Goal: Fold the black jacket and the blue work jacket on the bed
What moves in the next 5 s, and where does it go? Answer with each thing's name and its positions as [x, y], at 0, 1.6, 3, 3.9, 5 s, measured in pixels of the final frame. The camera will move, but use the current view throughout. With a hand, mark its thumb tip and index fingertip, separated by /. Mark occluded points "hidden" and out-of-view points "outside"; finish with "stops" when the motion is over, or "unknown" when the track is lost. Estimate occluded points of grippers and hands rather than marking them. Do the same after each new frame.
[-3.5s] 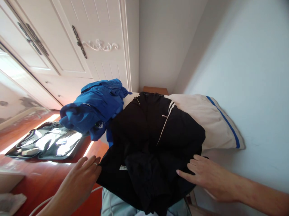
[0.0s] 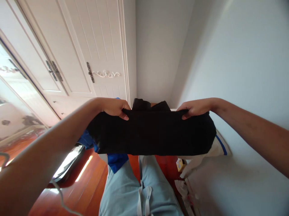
black hooded jacket: [151, 130] [151, 124] [154, 135] [153, 136] [154, 131]
left hand: [127, 121]/[126, 121] [142, 108]/[141, 109] [136, 114]/[131, 117] [145, 108]/[142, 108] [151, 115]/[148, 114]
right hand: [184, 121]/[179, 122] [158, 111]/[160, 113] [164, 117]/[167, 117] [154, 112]/[156, 112] [151, 96]/[149, 93]

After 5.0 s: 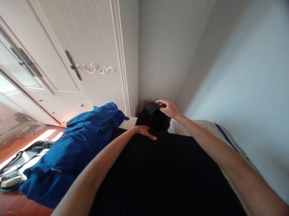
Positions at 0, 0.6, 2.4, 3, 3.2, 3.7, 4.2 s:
black hooded jacket: [160, 169] [162, 169] [161, 162] [161, 164] [164, 166] [166, 170] [157, 148]
left hand: [156, 139]/[151, 130] [166, 142]/[161, 137] [159, 130]/[153, 127] [157, 144]/[157, 130] [162, 153]/[165, 137] [156, 155]/[167, 148] [165, 167]/[171, 162]

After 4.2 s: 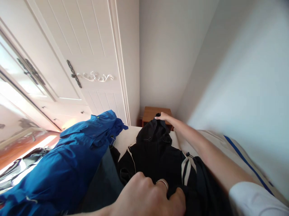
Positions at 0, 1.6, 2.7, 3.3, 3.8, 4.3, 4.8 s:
black hooded jacket: [158, 167] [163, 205] [159, 188] [156, 188] [159, 186] [158, 181] [153, 184]
left hand: [166, 204]/[175, 195] [172, 171]/[171, 169] [142, 135]/[138, 134] [133, 129]/[127, 133] [126, 137]/[121, 136] unknown

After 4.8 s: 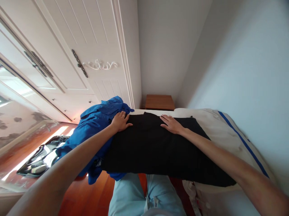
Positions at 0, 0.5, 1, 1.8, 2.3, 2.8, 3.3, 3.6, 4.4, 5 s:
left hand: [132, 124]/[129, 115] [137, 141]/[135, 131] [147, 118]/[144, 114] [154, 116]/[154, 113] [154, 119]/[153, 115] [153, 121]/[151, 115] [151, 121]/[149, 115] [152, 120]/[152, 115] [131, 114]/[136, 113] [125, 116]/[131, 112]
right hand: [160, 125]/[159, 118] [159, 131]/[157, 122] [158, 119]/[158, 116] [158, 114]/[158, 112] [156, 119]/[158, 115] [152, 123]/[155, 117] [155, 124]/[156, 118] [160, 119]/[162, 113] [199, 121]/[189, 114] [158, 123]/[149, 118]

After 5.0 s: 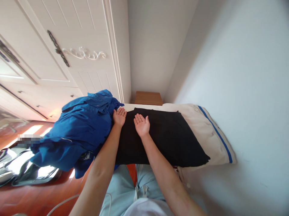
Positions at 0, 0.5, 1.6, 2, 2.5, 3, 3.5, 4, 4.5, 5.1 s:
black hooded jacket: [154, 137] [154, 137] [154, 137] [154, 137] [154, 137] [150, 140] [153, 137] [148, 137] [143, 138] [145, 139]
left hand: [114, 109]/[121, 106] [115, 109]/[121, 106] [131, 122]/[126, 114] [131, 114]/[125, 113] [131, 116]/[126, 111] [139, 120]/[134, 115] [140, 127]/[133, 121] [105, 156]/[98, 154] [105, 155]/[103, 158] [104, 154]/[106, 153]
right hand: [148, 115]/[139, 112] [189, 115]/[179, 110] [155, 120]/[156, 112] [170, 118]/[174, 112] [143, 119]/[145, 111] [145, 118]/[148, 111] [150, 114]/[151, 110] [119, 112]/[118, 109] [117, 112]/[119, 110] [119, 117]/[115, 119]

